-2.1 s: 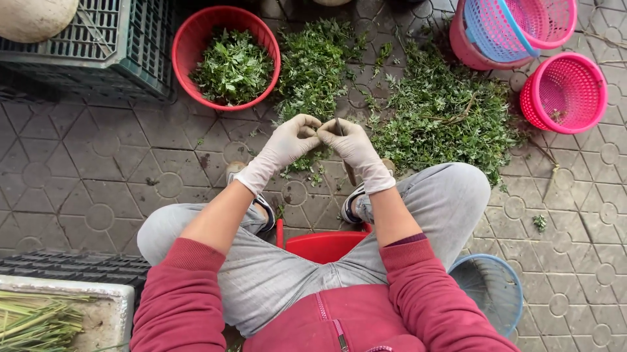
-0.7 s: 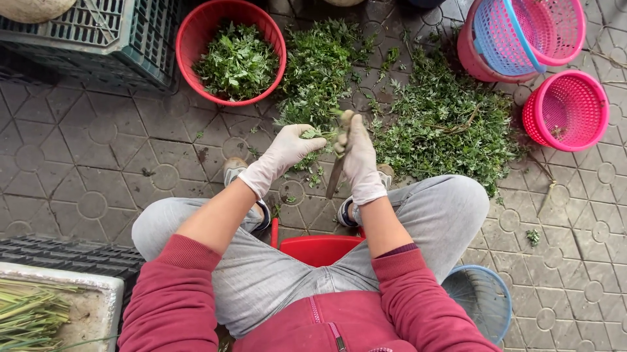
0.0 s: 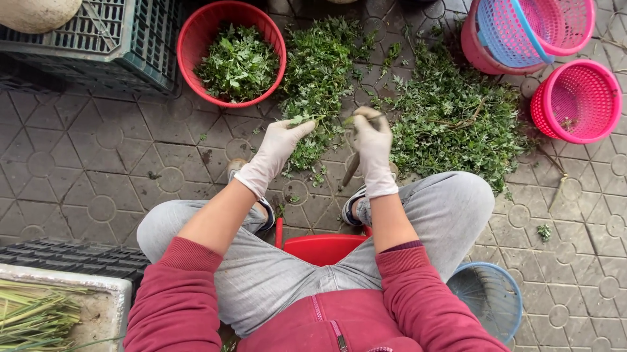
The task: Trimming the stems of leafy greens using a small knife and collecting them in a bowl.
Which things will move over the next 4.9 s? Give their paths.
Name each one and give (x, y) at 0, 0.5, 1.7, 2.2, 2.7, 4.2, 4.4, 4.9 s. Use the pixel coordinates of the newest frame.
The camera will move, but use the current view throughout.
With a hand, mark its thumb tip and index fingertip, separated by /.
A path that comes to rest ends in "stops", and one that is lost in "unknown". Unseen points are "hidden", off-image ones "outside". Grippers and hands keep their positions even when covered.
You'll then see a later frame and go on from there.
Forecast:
small dark knife: (357, 154) (347, 153) (344, 181) (366, 154) (335, 158) (337, 169) (334, 174) (340, 165)
leafy green sprig: hidden hidden (310, 146) (324, 135) (310, 114) (317, 128) (327, 136) hidden
left hand: (318, 124)/(309, 122) (315, 114)/(306, 111) (263, 93)/(257, 70) (321, 143)/(318, 131) (313, 116)/(314, 125) (323, 132)/(324, 129) (324, 143)/(321, 141) (233, 76)/(189, 40)
right hand: (349, 119)/(361, 111) (332, 122)/(335, 122) (322, 148)/(324, 153) (345, 123)/(347, 131) (341, 119)/(333, 104) (329, 130)/(328, 119) (337, 120)/(337, 124) (336, 136)/(336, 137)

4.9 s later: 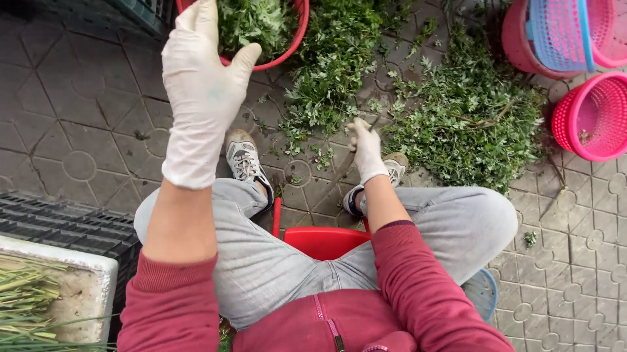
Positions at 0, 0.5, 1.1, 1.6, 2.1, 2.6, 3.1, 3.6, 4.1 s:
small dark knife: (354, 153) hidden hidden (331, 144) (360, 151) (367, 160) (363, 159) (367, 154) hidden
leafy green sprig: hidden hidden hidden (322, 96) (328, 121) (344, 127) (345, 124) (342, 128) (338, 138)
left hand: (261, 46)/outside (250, 41)/(226, 13) (241, 37)/(216, 0) (257, 48)/(237, 19) (291, 100)/(296, 86) (334, 125)/(342, 109) (339, 121)/(340, 113) (330, 109)/(342, 96) (335, 136)/(333, 134)
right hand: (355, 121)/(353, 121) (314, 99)/(319, 102) (330, 126)/(329, 123) (310, 110)/(312, 111) (342, 120)/(355, 134) (370, 111)/(370, 129) (373, 111)/(364, 122) (354, 116)/(358, 114) (344, 139)/(345, 138)

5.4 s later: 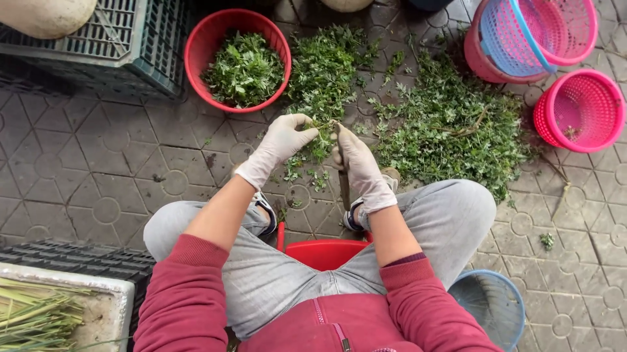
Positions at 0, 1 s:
small dark knife: (343, 173) (358, 171)
leafy green sprig: (318, 135) (262, 72)
left hand: (318, 133)/(316, 128) (271, 95)/(245, 88)
right hand: (341, 128)/(331, 125) (387, 130)/(370, 137)

